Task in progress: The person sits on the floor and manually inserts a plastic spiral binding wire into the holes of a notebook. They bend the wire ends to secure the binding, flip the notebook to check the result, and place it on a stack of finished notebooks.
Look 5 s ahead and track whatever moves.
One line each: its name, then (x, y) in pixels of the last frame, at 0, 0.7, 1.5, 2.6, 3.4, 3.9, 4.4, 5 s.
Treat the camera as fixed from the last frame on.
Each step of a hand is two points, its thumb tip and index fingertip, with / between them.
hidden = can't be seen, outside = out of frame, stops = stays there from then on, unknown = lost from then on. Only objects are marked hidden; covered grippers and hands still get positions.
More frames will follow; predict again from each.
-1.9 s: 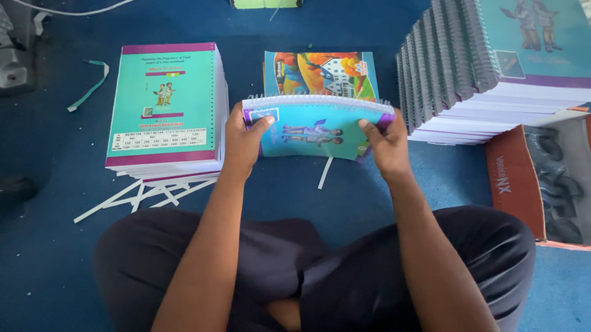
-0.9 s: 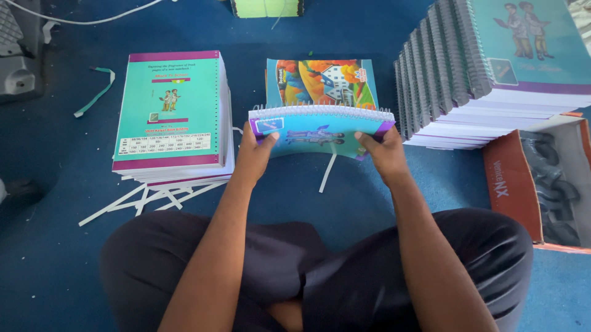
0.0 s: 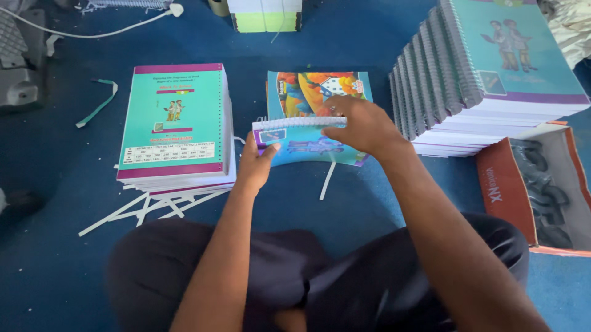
teal spiral-bound notebook: (312, 143) (311, 144) (401, 76) (547, 38) (527, 39) (526, 40) (525, 37) (528, 36)
left hand: (278, 145)/(269, 131) (277, 144)/(266, 132) (350, 119)/(350, 111) (511, 46)/(503, 55) (503, 40)/(492, 48) (488, 48)/(480, 48) (488, 44)/(480, 44) (493, 58)/(475, 50)
right hand: (327, 136)/(328, 105) (324, 137)/(315, 120) (452, 47)/(444, 30) (586, 31)/(580, 33) (559, 40)/(575, 32) (556, 41)/(578, 30) (558, 36)/(578, 28) (560, 38)/(588, 28)

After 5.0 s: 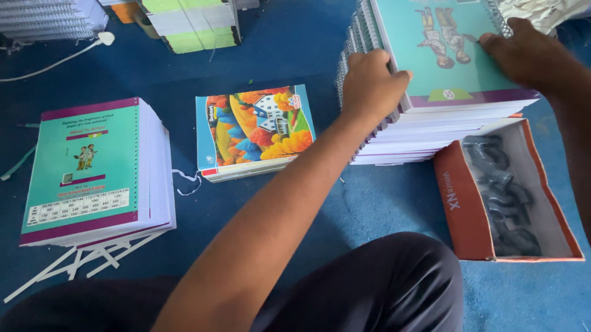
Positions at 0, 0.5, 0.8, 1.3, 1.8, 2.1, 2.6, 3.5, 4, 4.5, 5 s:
teal spiral-bound notebook: (450, 41) (424, 57) stops
left hand: (407, 74)/(390, 66) (327, 96)/(320, 95) (261, 133)/(259, 127) (225, 174)/(223, 162) (200, 165)/(194, 155) (153, 164)/(141, 154) (155, 165)/(127, 158) (138, 163)/(115, 152) (141, 162)/(110, 144) (139, 158)/(104, 141) (140, 156)/(110, 142)
right hand: (488, 38)/(517, 24) (416, 33)/(426, 8) (317, 90)/(327, 74) (276, 166)/(278, 150) (275, 170)/(277, 152) (273, 170)/(274, 148) (272, 171)/(270, 147) (272, 170)/(273, 142) (273, 170)/(272, 143) (193, 171)/(195, 166) (124, 186)/(120, 182)

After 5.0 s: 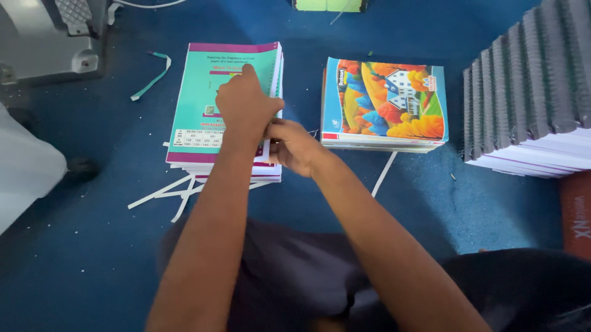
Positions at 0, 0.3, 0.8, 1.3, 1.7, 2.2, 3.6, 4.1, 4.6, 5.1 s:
teal unbound hole-punched notebook: (224, 101) (224, 104) (242, 98) (329, 86) (361, 94) (380, 108) (370, 125) (399, 92) (406, 84) (411, 86)
left hand: (273, 104)/(251, 84) (279, 109)/(254, 84) (286, 79)/(262, 78) (273, 48)/(287, 71) (222, 53)/(308, 84) (320, 94)/(322, 95) (318, 124)/(319, 120) (335, 104)/(337, 81) (333, 96)/(333, 77) (340, 90)/(334, 65)
right hand: (262, 130)/(253, 126) (255, 124)/(248, 125) (281, 121)/(275, 113) (370, 84)/(362, 71) (430, 99)/(411, 77) (482, 130)/(439, 91) (450, 131)/(439, 148) (453, 114)/(450, 103) (453, 108)/(460, 83) (468, 103)/(471, 81)

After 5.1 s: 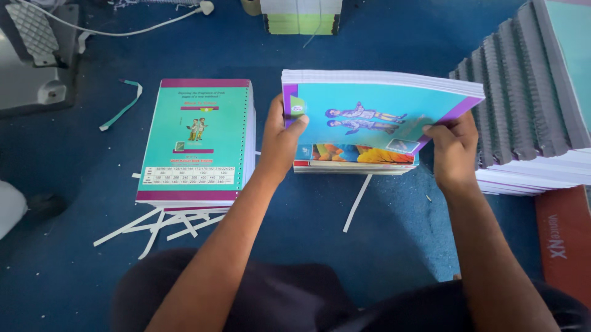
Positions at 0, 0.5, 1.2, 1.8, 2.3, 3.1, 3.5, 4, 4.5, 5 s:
teal unbound hole-punched notebook: (371, 116) (369, 120) (367, 113) (367, 112) (364, 113) (365, 114) (362, 116) (364, 116) (365, 110) (368, 88)
left hand: (306, 119)/(300, 94) (307, 119)/(296, 91) (304, 116)/(291, 89) (302, 114)/(296, 97) (304, 115)/(292, 92) (303, 115)/(294, 97) (304, 116)/(294, 98) (302, 117)/(293, 99) (305, 115)/(278, 89) (314, 113)/(316, 93)
right hand: (429, 129)/(430, 109) (417, 131)/(425, 109) (414, 130)/(426, 103) (412, 125)/(418, 108) (408, 129)/(420, 106) (442, 102)/(506, 53) (345, 111)/(376, 32) (349, 104)/(350, 66) (368, 96)/(372, 80) (408, 90)/(401, 87)

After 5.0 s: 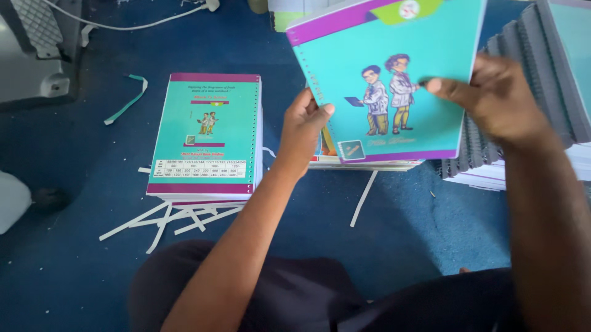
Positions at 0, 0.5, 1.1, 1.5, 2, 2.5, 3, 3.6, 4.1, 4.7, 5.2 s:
teal unbound hole-punched notebook: (390, 83) (412, 91) (403, 95) (402, 90) (403, 88) (402, 87) (406, 91) (397, 93) (391, 109) (363, 119) (351, 118)
left hand: (333, 107)/(334, 88) (339, 102)/(340, 81) (344, 105)/(337, 77) (342, 100)/(336, 80) (343, 103)/(337, 82) (342, 106)/(336, 84) (347, 105)/(337, 82) (342, 106)/(333, 85) (350, 123)/(343, 106) (330, 130)/(327, 123) (324, 133)/(317, 130)
right hand: (432, 85)/(424, 82) (434, 106)/(430, 89) (418, 115)/(430, 89) (417, 114)/(432, 86) (422, 113)/(434, 87) (422, 113)/(436, 86) (418, 116)/(430, 92) (418, 117)/(428, 97) (420, 119)/(421, 104) (428, 121)/(419, 128) (387, 138)/(383, 130)

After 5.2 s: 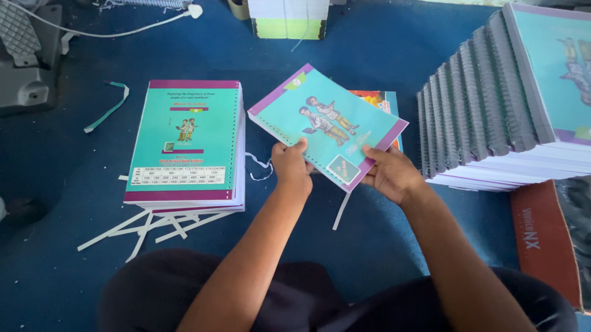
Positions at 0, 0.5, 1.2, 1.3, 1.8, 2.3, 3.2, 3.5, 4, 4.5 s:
teal unbound hole-punched notebook: (330, 125) (348, 120) (365, 118) (368, 105) (360, 109) (360, 113) (362, 109) (361, 119) (354, 137) (353, 138)
left hand: (304, 140)/(297, 138) (270, 113)/(291, 114) (292, 115)/(296, 103) (295, 107)/(298, 89) (296, 120)/(290, 100) (296, 123)/(289, 105) (300, 118)/(294, 104) (304, 122)/(302, 114) (303, 136)/(300, 131) (304, 137)/(297, 131)
right hand: (363, 144)/(361, 137) (392, 139)/(388, 127) (414, 131)/(410, 112) (416, 122)/(414, 106) (405, 135)/(408, 112) (406, 131)/(410, 106) (405, 130)/(408, 113) (410, 133)/(408, 120) (399, 144)/(399, 135) (398, 147)/(418, 127)

